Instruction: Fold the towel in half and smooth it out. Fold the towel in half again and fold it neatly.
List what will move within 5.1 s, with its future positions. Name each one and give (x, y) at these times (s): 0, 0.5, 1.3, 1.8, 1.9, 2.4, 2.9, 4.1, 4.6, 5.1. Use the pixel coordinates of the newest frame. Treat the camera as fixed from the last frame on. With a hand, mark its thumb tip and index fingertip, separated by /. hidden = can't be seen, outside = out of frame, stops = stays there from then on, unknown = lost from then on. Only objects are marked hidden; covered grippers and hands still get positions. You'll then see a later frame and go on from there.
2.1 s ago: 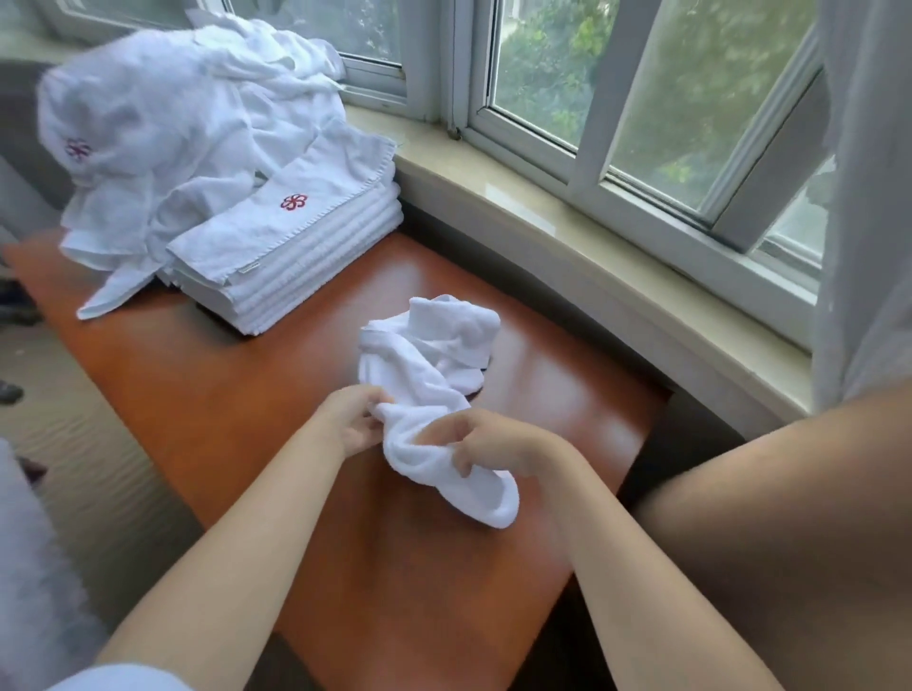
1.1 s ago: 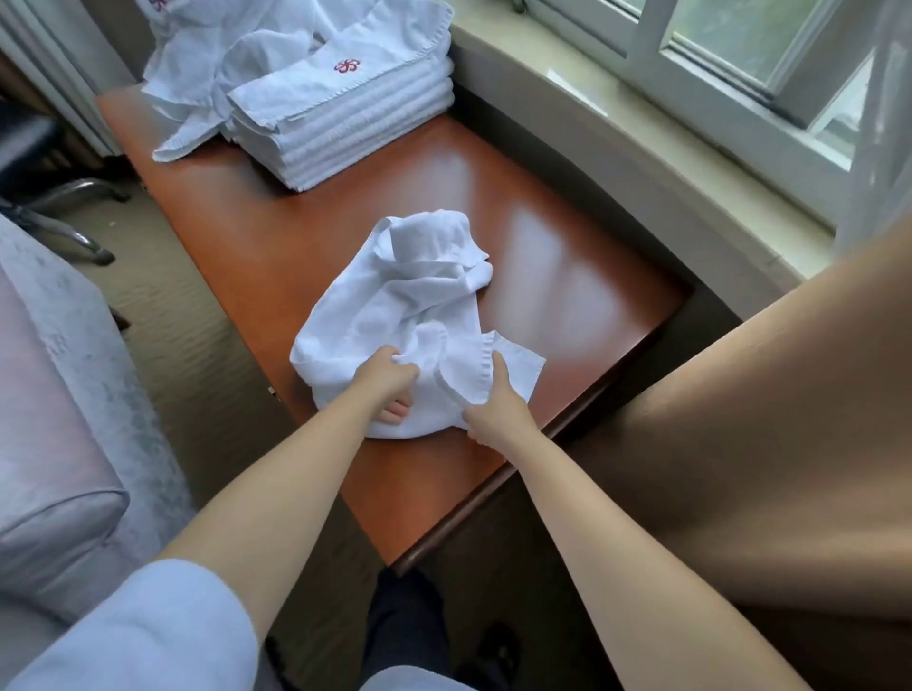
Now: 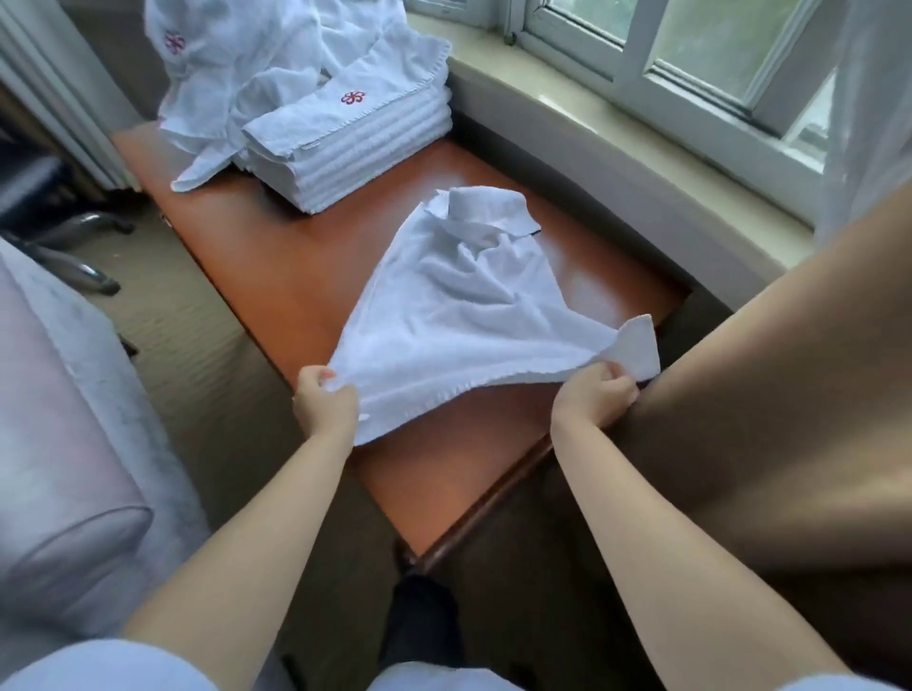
white towel with blue flower: (463, 313) (470, 348) (469, 312) (465, 264) (464, 230) (466, 252) (465, 305) (485, 318) (483, 326) (480, 332)
left hand: (342, 395)/(336, 373) (387, 434)/(415, 406) (441, 218)/(437, 224) (442, 205)/(452, 193) (436, 166)/(439, 141) (373, 178)/(367, 180) (364, 330)/(351, 331) (386, 416)/(376, 421) (367, 400)/(362, 413) (346, 417)/(342, 419)
right hand: (610, 367)/(609, 364) (518, 436)/(505, 438) (510, 243)/(504, 250) (499, 191)/(498, 185) (507, 143)/(509, 138) (558, 173)/(565, 157) (569, 322)/(611, 311) (626, 345)/(624, 353) (634, 400)/(638, 392) (660, 365)/(667, 371)

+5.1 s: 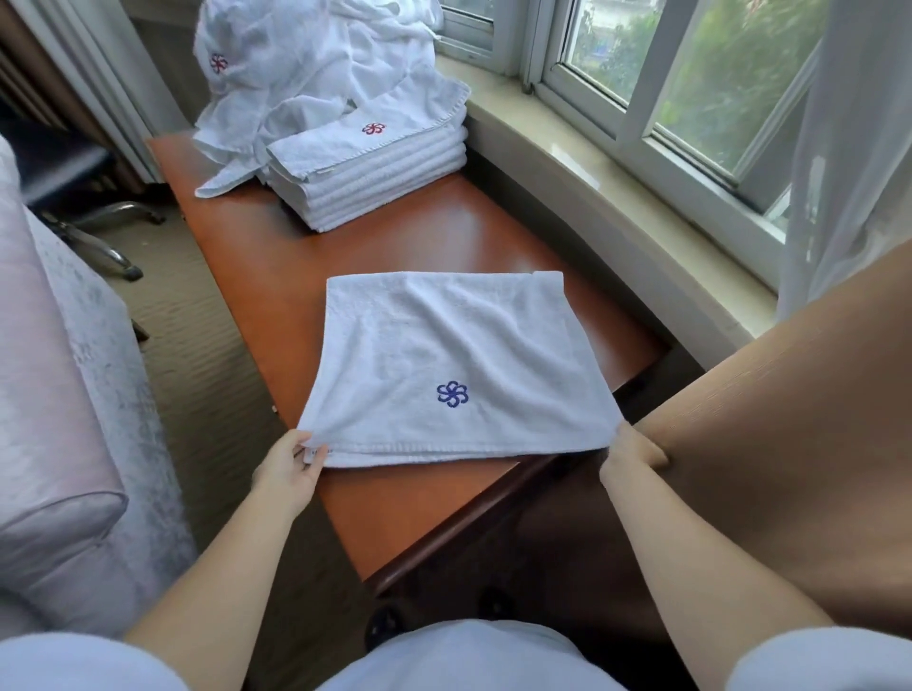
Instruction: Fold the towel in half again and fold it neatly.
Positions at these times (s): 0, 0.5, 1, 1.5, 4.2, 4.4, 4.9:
white towel with blue flower: (453, 368) (454, 373) (451, 376) (448, 361) (423, 315) (417, 290) (415, 343)
left hand: (315, 434)/(310, 436) (320, 443)/(316, 449) (319, 457)/(316, 458) (307, 425)/(310, 418) (283, 288)/(281, 299) (247, 272)/(242, 268) (287, 293)/(267, 300)
right hand: (627, 421)/(630, 428) (577, 424)/(578, 435) (578, 421)/(574, 428) (606, 395)/(598, 409) (558, 288)/(546, 295) (596, 267)/(580, 268) (549, 308)/(564, 312)

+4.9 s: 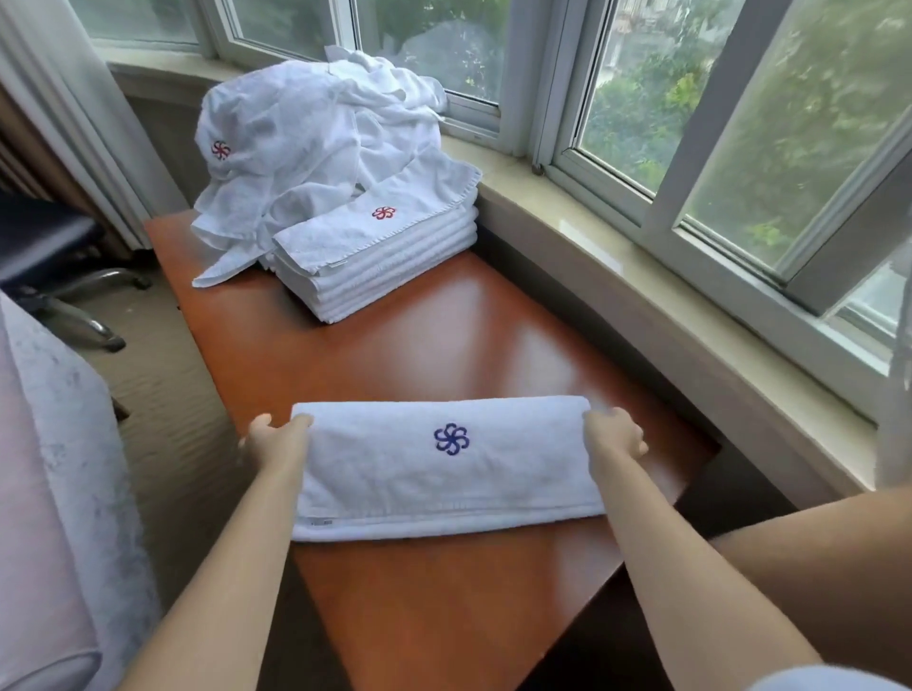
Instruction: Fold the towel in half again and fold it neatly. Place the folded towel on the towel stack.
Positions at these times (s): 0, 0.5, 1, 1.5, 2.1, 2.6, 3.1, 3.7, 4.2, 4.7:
white towel with blue flower: (449, 464) (446, 455) (445, 458) (453, 466) (453, 471) (413, 471) (202, 470) (251, 274) (244, 185) (260, 149)
left hand: (303, 416)/(277, 419) (323, 472)/(302, 485) (300, 470)/(293, 472) (279, 519)/(287, 520) (310, 495)/(290, 503) (306, 466)/(300, 464) (122, 377)/(124, 378) (182, 171)/(189, 180) (217, 92)/(225, 107) (248, 74)/(261, 80)
right hand: (596, 418)/(609, 417) (593, 474)/(606, 469) (592, 473)/(591, 473) (616, 494)/(617, 502) (598, 474)/(618, 473) (527, 469)/(537, 464) (310, 414)/(314, 395) (328, 217)/(338, 220) (278, 134)/(316, 142) (288, 112)/(308, 124)

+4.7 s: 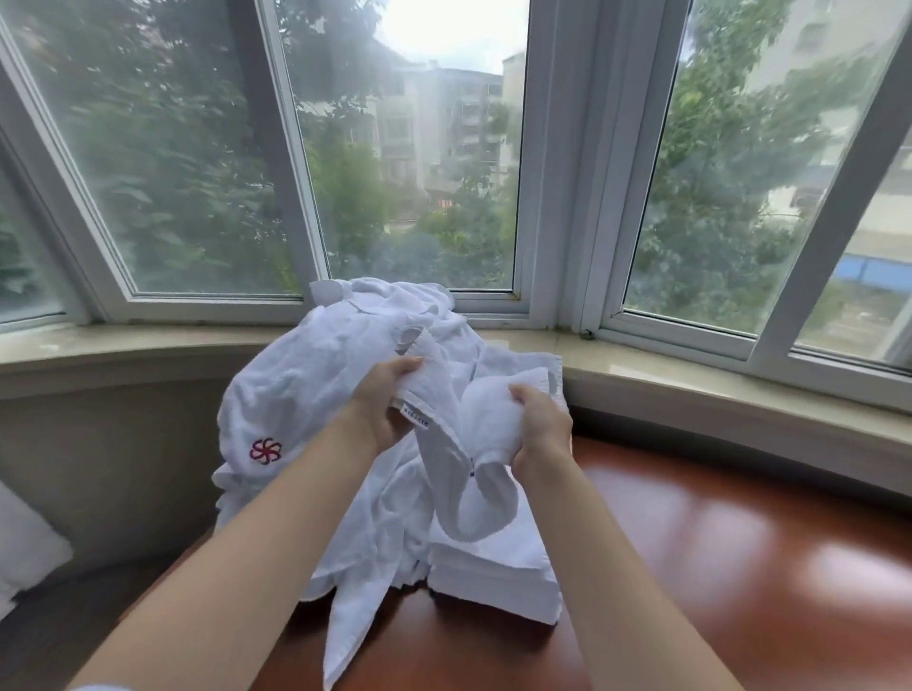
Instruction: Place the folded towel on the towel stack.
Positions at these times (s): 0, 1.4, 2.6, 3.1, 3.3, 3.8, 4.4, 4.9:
white towel with blue flower: (467, 449) (346, 359) (488, 403) (480, 419) (479, 416) (484, 423) (352, 401) (352, 401)
left hand: (427, 366)/(442, 366) (412, 333)/(410, 334) (504, 406)/(518, 396) (483, 419)/(507, 409) (479, 434)/(508, 409) (477, 441)/(506, 418) (343, 376)/(362, 378) (297, 365)/(310, 368)
right hand: (502, 393)/(509, 395) (429, 360)/(433, 360) (522, 477)/(547, 484) (500, 524)/(540, 558) (484, 499)/(527, 493) (476, 489)/(520, 494) (320, 433)/(350, 438) (310, 441)/(317, 456)

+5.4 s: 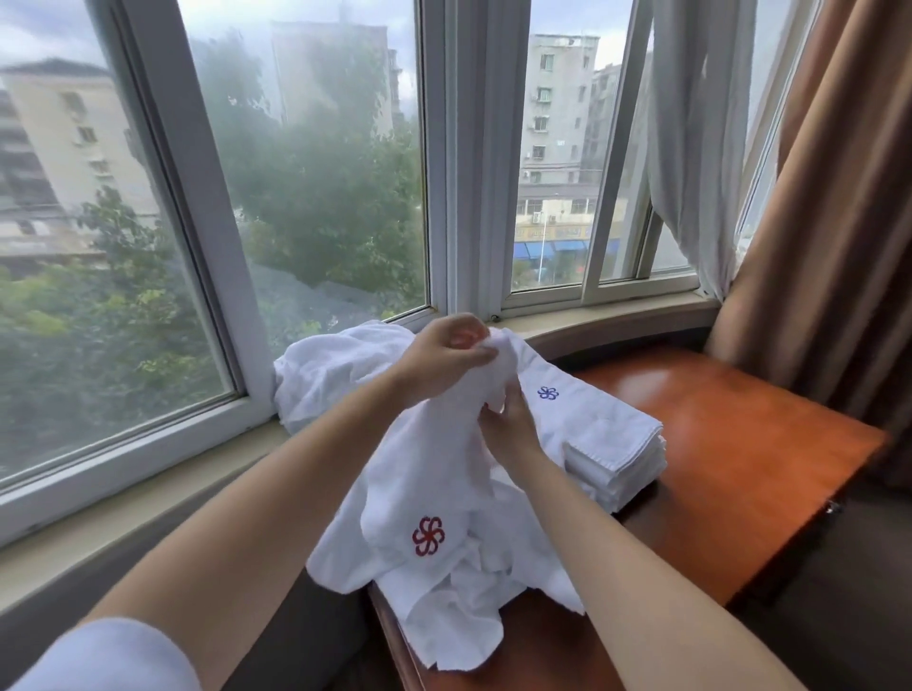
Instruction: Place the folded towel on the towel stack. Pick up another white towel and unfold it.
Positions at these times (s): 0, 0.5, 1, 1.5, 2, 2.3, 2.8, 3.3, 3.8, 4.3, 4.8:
white towel with red flower: (428, 456) (468, 440) (496, 466) (524, 451) (586, 426) (636, 394) (687, 386) (749, 385) (759, 396) (698, 401) (652, 433)
left hand: (487, 351)/(484, 346) (446, 462)/(424, 387) (527, 345)/(521, 347) (588, 309)/(586, 323) (638, 334)/(626, 345) (696, 302)/(683, 313) (745, 299)/(747, 310) (801, 305)/(794, 315) (811, 317)/(801, 330) (730, 337)/(740, 333) (721, 393)/(701, 396)
right hand: (477, 396)/(487, 373) (568, 364)/(557, 370) (561, 363)/(565, 374) (594, 348)/(578, 350) (659, 342)/(663, 351) (731, 310)/(732, 312) (784, 305)/(779, 308) (837, 312)/(830, 310) (844, 311)/(831, 305) (758, 310)/(744, 308) (730, 372)/(707, 370)

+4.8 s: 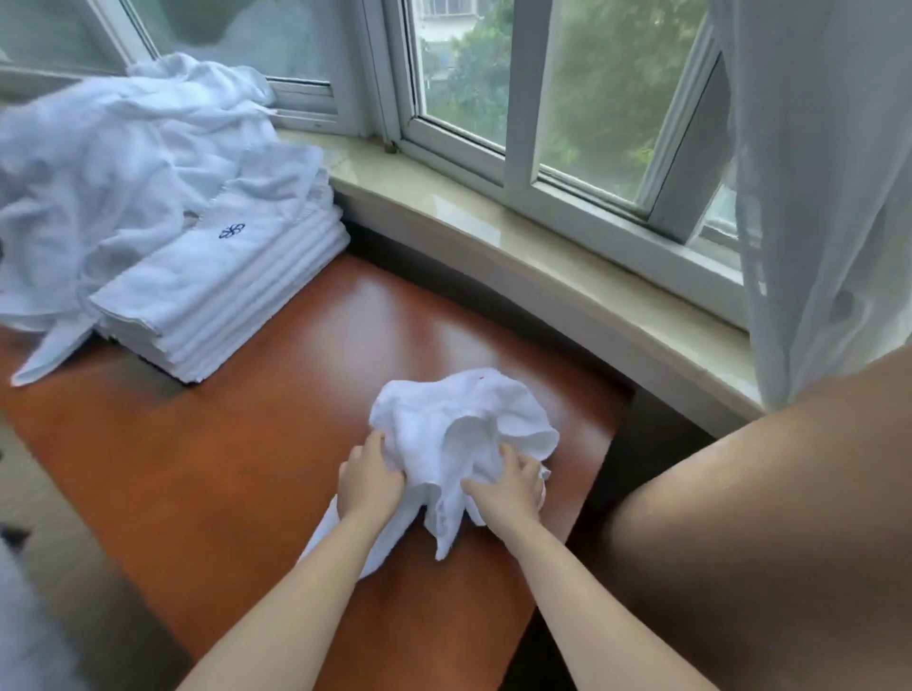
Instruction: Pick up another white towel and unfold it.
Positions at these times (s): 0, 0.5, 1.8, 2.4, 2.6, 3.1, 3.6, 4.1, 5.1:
white towel with red flower: (442, 442) (445, 504) (403, 455) (415, 441) (408, 440) (382, 433) (380, 450) (387, 463) (387, 482)
left hand: (386, 460)/(382, 433) (403, 498)/(409, 475) (301, 334)/(285, 329) (355, 434)/(354, 395) (324, 432)/(329, 417) (318, 434)/(323, 398) (353, 476)/(351, 452) (388, 590)/(391, 523) (370, 558)/(342, 524)
right hand: (466, 479)/(487, 449) (445, 480)/(465, 476) (418, 302)/(436, 288) (473, 425)/(497, 419) (476, 415)/(503, 424) (452, 312)/(483, 300) (431, 490)/(417, 488) (465, 532)/(490, 524) (458, 555)/(460, 539)

